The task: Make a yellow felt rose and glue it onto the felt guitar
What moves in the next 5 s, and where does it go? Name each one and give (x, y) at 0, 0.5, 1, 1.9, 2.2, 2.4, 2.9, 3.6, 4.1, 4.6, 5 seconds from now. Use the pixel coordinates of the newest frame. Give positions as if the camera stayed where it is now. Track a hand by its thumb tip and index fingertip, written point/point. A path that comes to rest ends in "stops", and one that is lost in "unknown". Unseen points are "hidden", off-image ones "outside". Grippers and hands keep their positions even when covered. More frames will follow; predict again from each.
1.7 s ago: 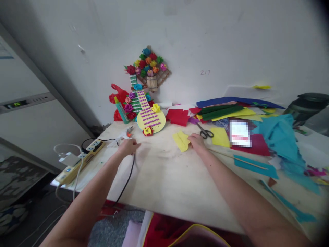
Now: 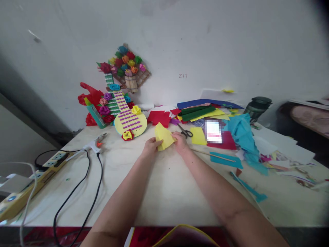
pale yellow felt square: (164, 137) (161, 134) (166, 137) (164, 139) (163, 139) (163, 139) (166, 141) (163, 142) stops
left hand: (163, 141)/(162, 139) (155, 135)/(155, 134) (158, 139)/(157, 140) (155, 135)/(154, 140) (154, 135)/(154, 140) (155, 135)/(154, 141) (147, 131)/(154, 133) (157, 140)/(155, 133) (162, 136)/(162, 138) (166, 140)/(165, 140) (167, 140)/(165, 140)
right hand: (172, 135)/(174, 137) (172, 134)/(172, 135) (175, 131)/(174, 134) (177, 129)/(173, 135) (170, 133)/(174, 139) (172, 132)/(176, 139) (171, 132)/(176, 139) (169, 132)/(174, 140) stops

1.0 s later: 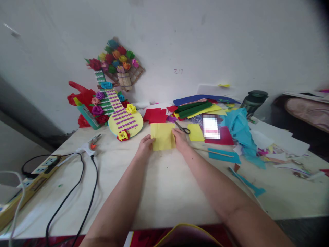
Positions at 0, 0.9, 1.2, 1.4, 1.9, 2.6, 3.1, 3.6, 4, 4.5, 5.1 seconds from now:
pale yellow felt square: (162, 136) (161, 138) (160, 138) (160, 138) (163, 140) (160, 142) (160, 143) (162, 144) (162, 143) (160, 140) (156, 138)
left hand: (155, 139)/(153, 139) (151, 134)/(151, 140) (150, 134)/(151, 140) (151, 134)/(151, 141) (143, 130)/(151, 132) (153, 139)/(152, 132) (158, 135)/(159, 137) (163, 139)/(162, 139) (164, 139)/(163, 139) (159, 137)/(158, 137) (154, 134)/(153, 135)
right hand: (172, 129)/(172, 133) (174, 127)/(170, 134) (167, 132)/(171, 137) (169, 130)/(173, 137) (168, 130)/(173, 137) (166, 131)/(171, 138) (164, 132)/(168, 139) (165, 130)/(168, 138) (165, 130)/(169, 138) (175, 126)/(175, 129) (181, 131)/(181, 131)

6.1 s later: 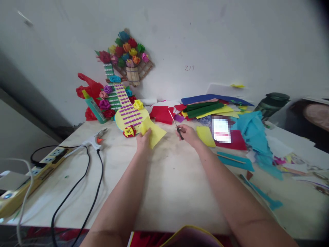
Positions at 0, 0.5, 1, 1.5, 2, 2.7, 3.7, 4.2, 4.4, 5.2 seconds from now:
black-handled scissors: (176, 126) (173, 136) (171, 138) stops
right hand: (177, 131)/(177, 129) (176, 136)/(172, 140) (173, 139)/(172, 143) (170, 140)/(174, 143) (169, 140)/(173, 144) (169, 142)/(169, 142) (169, 141)/(169, 138) stops

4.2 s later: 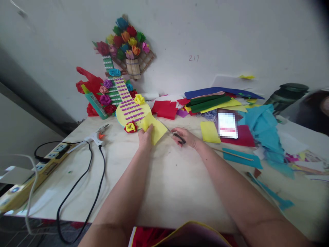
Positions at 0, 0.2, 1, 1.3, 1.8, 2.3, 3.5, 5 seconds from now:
black-handled scissors: (173, 133) (173, 133) (174, 133) (174, 133) (177, 127) (187, 124) (194, 124) (194, 124)
pale yellow felt square: (155, 129) (157, 129) (158, 129) (157, 129) (157, 129) (162, 128) (174, 125) (175, 133)
left hand: (153, 125)/(152, 124) (154, 126)/(153, 125) (155, 126)/(154, 125) (154, 126)/(153, 125) (154, 126)/(153, 125) (156, 126)/(155, 126) (157, 124)/(160, 129) (158, 128)/(153, 125)
right hand: (173, 137)/(171, 134) (173, 137)/(172, 133) (170, 137)/(171, 133) (169, 138)/(170, 131) (173, 132)/(175, 129) (184, 128)/(186, 128) (180, 125)/(179, 129) (203, 133)/(204, 130)

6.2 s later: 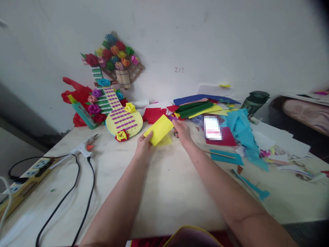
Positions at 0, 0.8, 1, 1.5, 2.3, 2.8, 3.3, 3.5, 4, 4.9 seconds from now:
long yellow felt strip: (159, 130) (160, 126) (167, 128) (166, 127) (154, 129) (155, 131) (156, 131) (160, 132) (163, 136) (162, 139)
small folded yellow felt piece: hidden hidden hidden hidden (172, 125) (178, 126) (185, 125) stops
left hand: (153, 133)/(154, 130) (157, 134)/(157, 128) (163, 139)/(163, 130) (163, 138)/(162, 130) (150, 133)/(151, 133) (150, 133)/(150, 133) (152, 134)/(154, 131) (156, 134)/(158, 132) (156, 136)/(160, 137) (163, 141)/(163, 140)

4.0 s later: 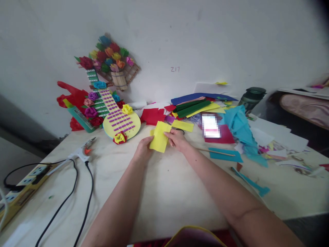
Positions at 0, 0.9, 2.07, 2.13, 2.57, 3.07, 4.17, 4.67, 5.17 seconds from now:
long yellow felt strip: (160, 137) (160, 140) (161, 135) (160, 133) (159, 131) (159, 131) (159, 129) (151, 130) (145, 136)
left hand: (154, 137)/(158, 137) (161, 141)/(161, 140) (158, 137)/(155, 135) (154, 136)/(152, 135) (144, 133)/(146, 137) (141, 133)/(144, 138) (136, 132)/(136, 139) (132, 131)/(131, 130) (127, 132)/(126, 132)
right hand: (164, 133)/(167, 135) (163, 133)/(165, 135) (165, 131)/(162, 131) (167, 130)/(164, 129) (171, 127)/(171, 131) (172, 126)/(171, 130) (180, 122)/(178, 126) (174, 125)/(173, 128) (165, 136)/(167, 141)

